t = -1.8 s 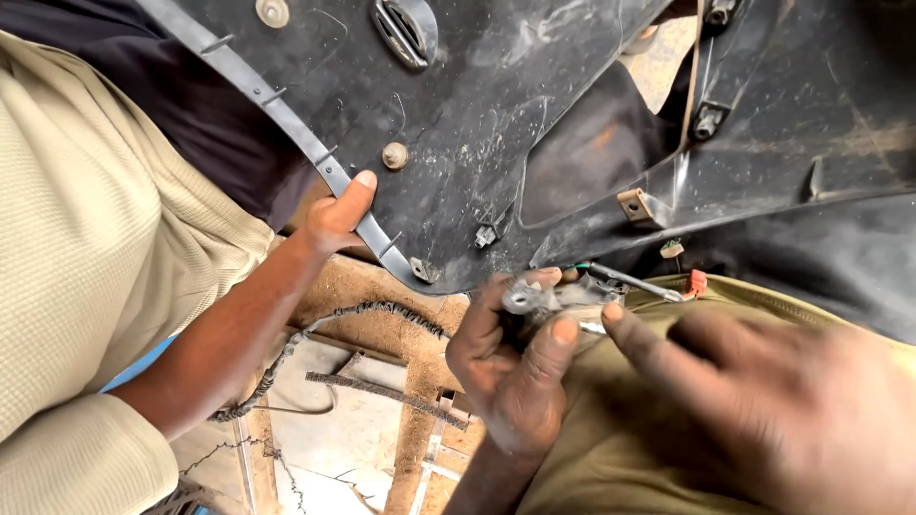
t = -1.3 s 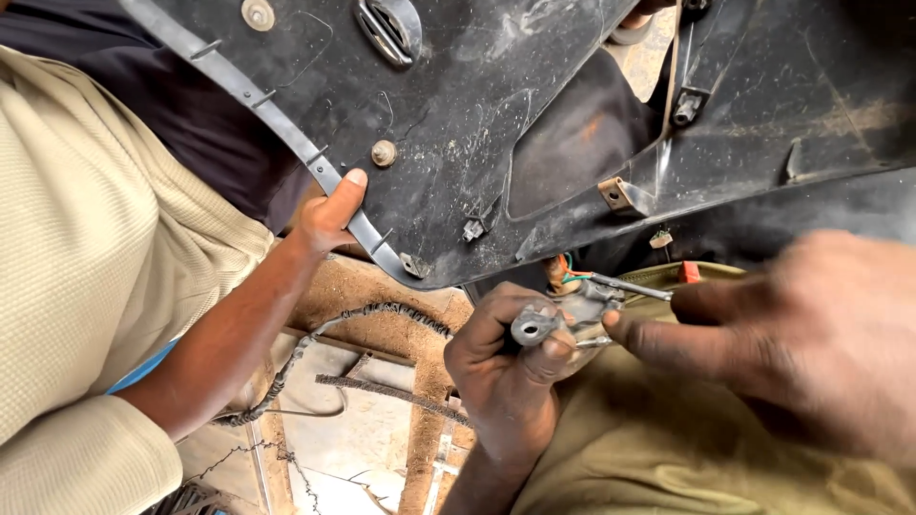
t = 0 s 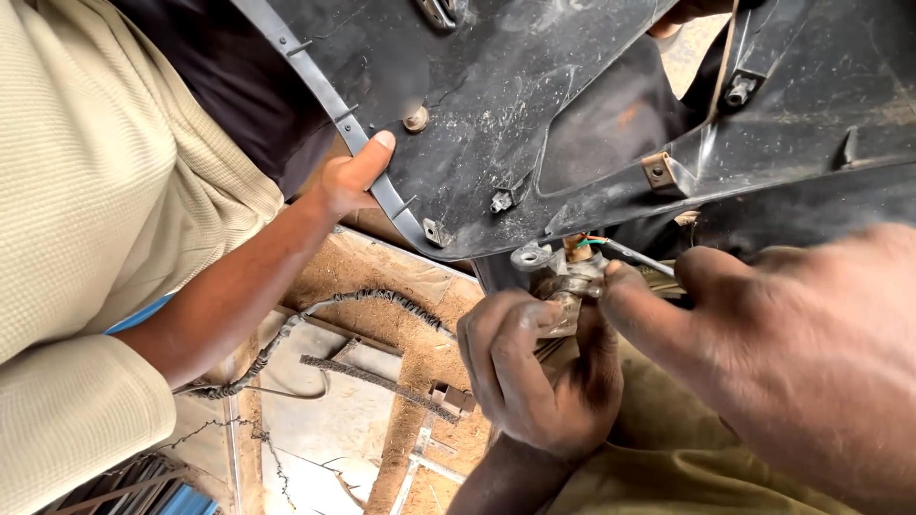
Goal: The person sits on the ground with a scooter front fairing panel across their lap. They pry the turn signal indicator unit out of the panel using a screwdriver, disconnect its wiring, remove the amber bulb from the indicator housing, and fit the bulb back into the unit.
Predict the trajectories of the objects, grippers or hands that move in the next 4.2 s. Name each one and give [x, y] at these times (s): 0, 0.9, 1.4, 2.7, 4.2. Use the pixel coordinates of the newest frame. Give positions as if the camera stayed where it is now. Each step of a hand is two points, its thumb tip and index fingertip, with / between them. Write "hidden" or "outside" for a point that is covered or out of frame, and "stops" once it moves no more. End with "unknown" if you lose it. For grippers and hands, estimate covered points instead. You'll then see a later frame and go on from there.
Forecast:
long metal screwdriver: hidden [600, 279] [674, 298] [614, 283] [536, 279]
chrome indicator housing with wires: [561, 275] [565, 260] [567, 261] [568, 261] [518, 277]
clear ribbed indicator lens: [561, 318] [560, 304] [567, 304] [594, 308] [552, 322]
left hand: [597, 298]/[546, 296] [602, 288]/[529, 264] [598, 288]/[556, 262] [564, 275]/[530, 258] [492, 285]/[477, 286]
right hand: [697, 363]/[635, 285] [701, 385]/[640, 276] [707, 378]/[648, 277] [699, 360]/[651, 270] [611, 332]/[560, 274]

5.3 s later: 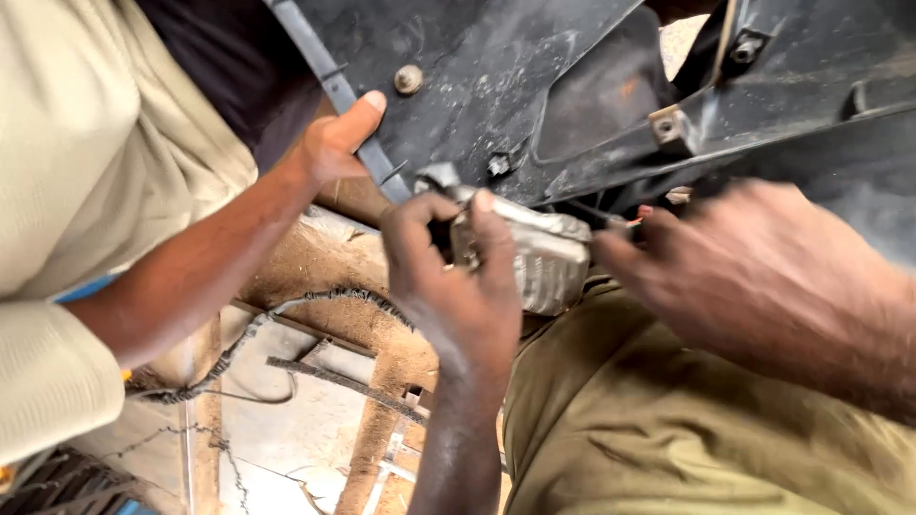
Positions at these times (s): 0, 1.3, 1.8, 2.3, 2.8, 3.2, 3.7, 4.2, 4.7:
long metal screwdriver: hidden [637, 258] [846, 239] stops
chrome indicator housing with wires: [512, 217] [516, 253] [512, 260] [248, 191] outside [376, 3] [256, 13] [194, 33] outside
clear ribbed indicator lens: [538, 272] [538, 310] [556, 333] [406, 203] outside outside outside outside outside
amber bulb: hidden hidden hidden hidden outside outside outside [241, 8] outside
left hand: [481, 198]/[453, 212] [477, 257]/[469, 268] [487, 270]/[494, 259] [207, 235]/[219, 168] [298, 21]/[283, 2] [303, 40]/[279, 27] [197, 97]/[182, 90] [124, 169]/[104, 156] [94, 177]/outside
right hand: [678, 278]/[648, 230] [701, 261]/[666, 239] [570, 406]/[566, 263] [442, 338]/[267, 96] outside outside outside outside outside

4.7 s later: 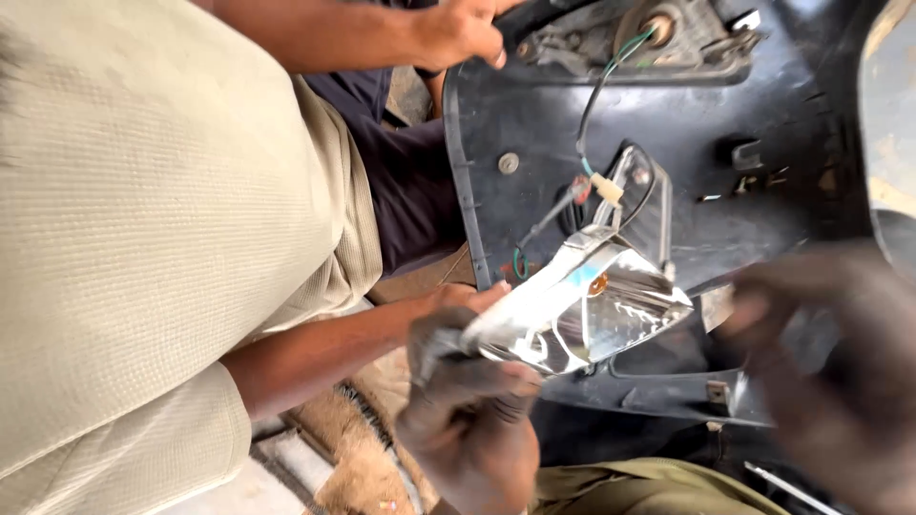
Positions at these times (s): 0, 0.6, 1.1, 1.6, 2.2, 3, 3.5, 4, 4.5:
chrome indicator housing with wires: [587, 308] [717, 375] [669, 400] [627, 403] [528, 292] [617, 272] stops
amber bulb: [595, 285] hidden hidden hidden [762, 351] [866, 426] [897, 438] [864, 434] outside
left hand: [549, 383]/[518, 377] outside/[734, 473] [627, 377]/[636, 352] [611, 365]/[609, 329] [497, 277]/[514, 253] [820, 493]/[812, 416] outside/[815, 428] [815, 494]/[782, 434] [849, 500]/[796, 446]
right hand: [740, 309]/[747, 272] [696, 343]/[665, 313] [694, 391]/[674, 374] [695, 408]/[689, 372] [777, 398]/[772, 329] [865, 472]/[869, 342] outside [900, 474]/[894, 368] outside

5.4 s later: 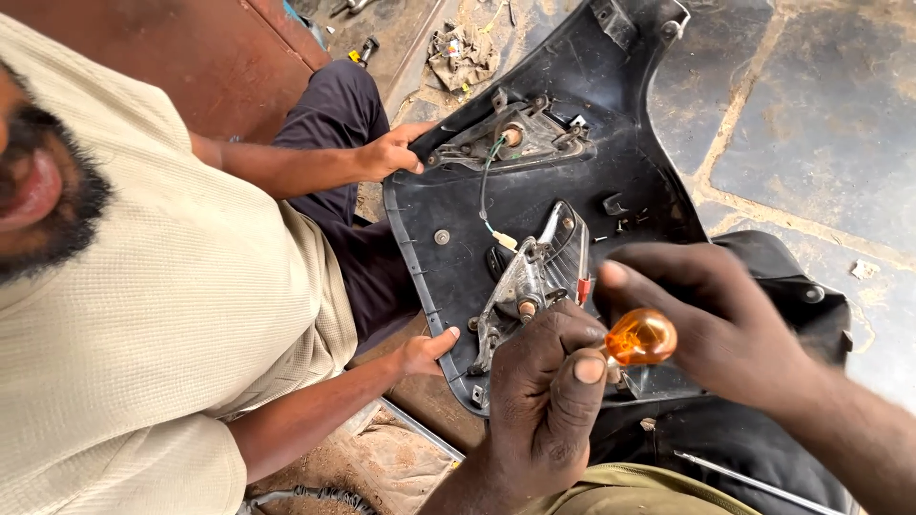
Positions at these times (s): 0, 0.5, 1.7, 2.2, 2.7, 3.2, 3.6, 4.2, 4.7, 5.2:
amber bulb: [638, 339] [638, 331] [638, 356] [640, 360] [643, 361] [651, 358] [652, 356] [640, 346] [645, 344] [652, 362]
left hand: [592, 358]/[604, 359] [600, 368]/[597, 348] [615, 389]/[605, 362] [615, 389]/[605, 359] [626, 397]/[607, 364] [636, 393]/[609, 362] [635, 387]/[612, 360] [595, 363]/[641, 360] [615, 377]/[601, 348] [632, 403]/[594, 354]
right hand: [619, 290]/[601, 303] [685, 355]/[640, 319] [663, 388]/[663, 349] [669, 391]/[665, 352] [676, 393]/[665, 354] [679, 381]/[662, 352] [681, 379]/[664, 350] [669, 379]/[640, 310] [670, 400]/[639, 306] [676, 403]/[638, 311]

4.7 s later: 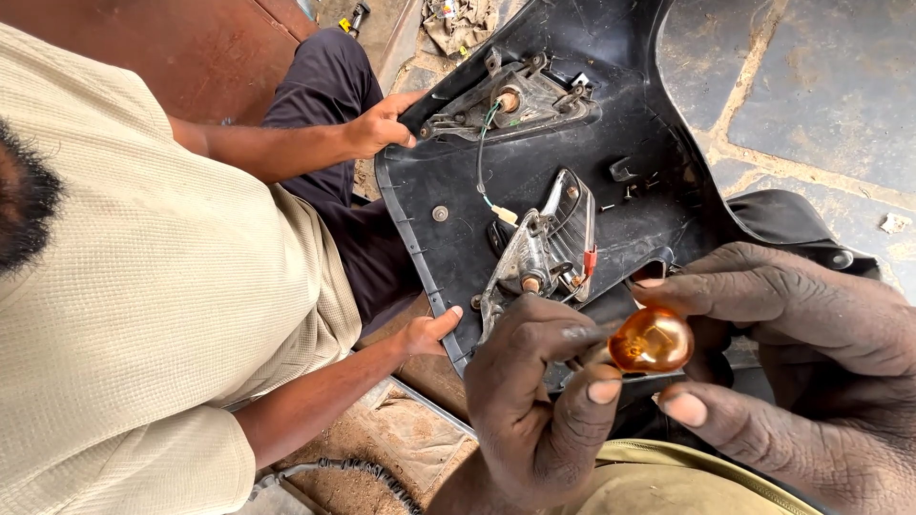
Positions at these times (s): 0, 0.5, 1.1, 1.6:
amber bulb: [648, 340] [655, 362] [647, 354] [633, 344]
left hand: [614, 380]/[601, 343] [632, 412]/[592, 353] [620, 411]/[564, 348] [610, 388]/[565, 360]
right hand: [676, 401]/[642, 298] [683, 407]/[639, 305] [679, 393]/[641, 298] [674, 370]/[636, 294]

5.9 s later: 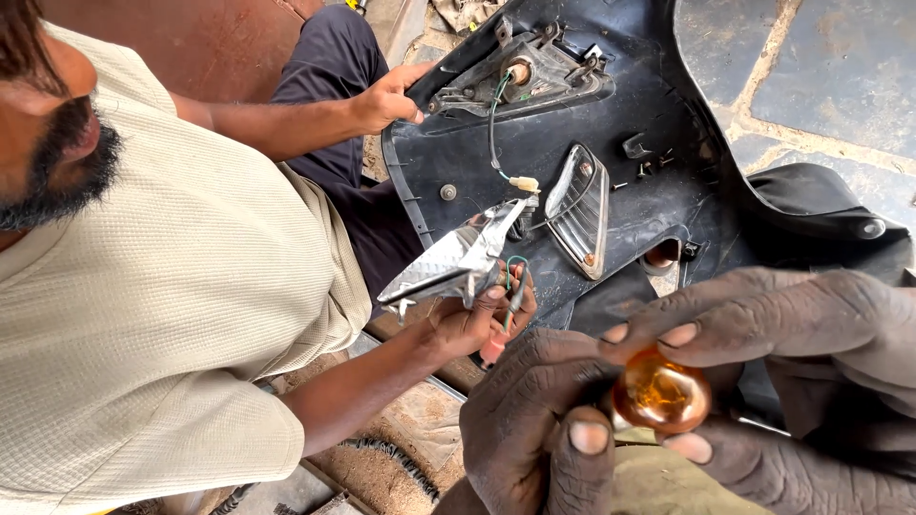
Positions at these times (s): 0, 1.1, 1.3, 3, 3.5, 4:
amber bulb: [661, 392] [629, 362] [629, 359] [668, 380] [632, 374] [605, 349]
left hand: [602, 426]/[619, 380] [605, 386]/[590, 326] [589, 375]/[587, 321] [428, 293]/[443, 291] [452, 290]/[464, 295] [601, 362]/[579, 315]
right hand: [741, 404]/[734, 363] [658, 388]/[637, 313] [653, 388]/[635, 306] [687, 397]/[649, 324] [680, 390]/[654, 324] [669, 371]/[655, 308]

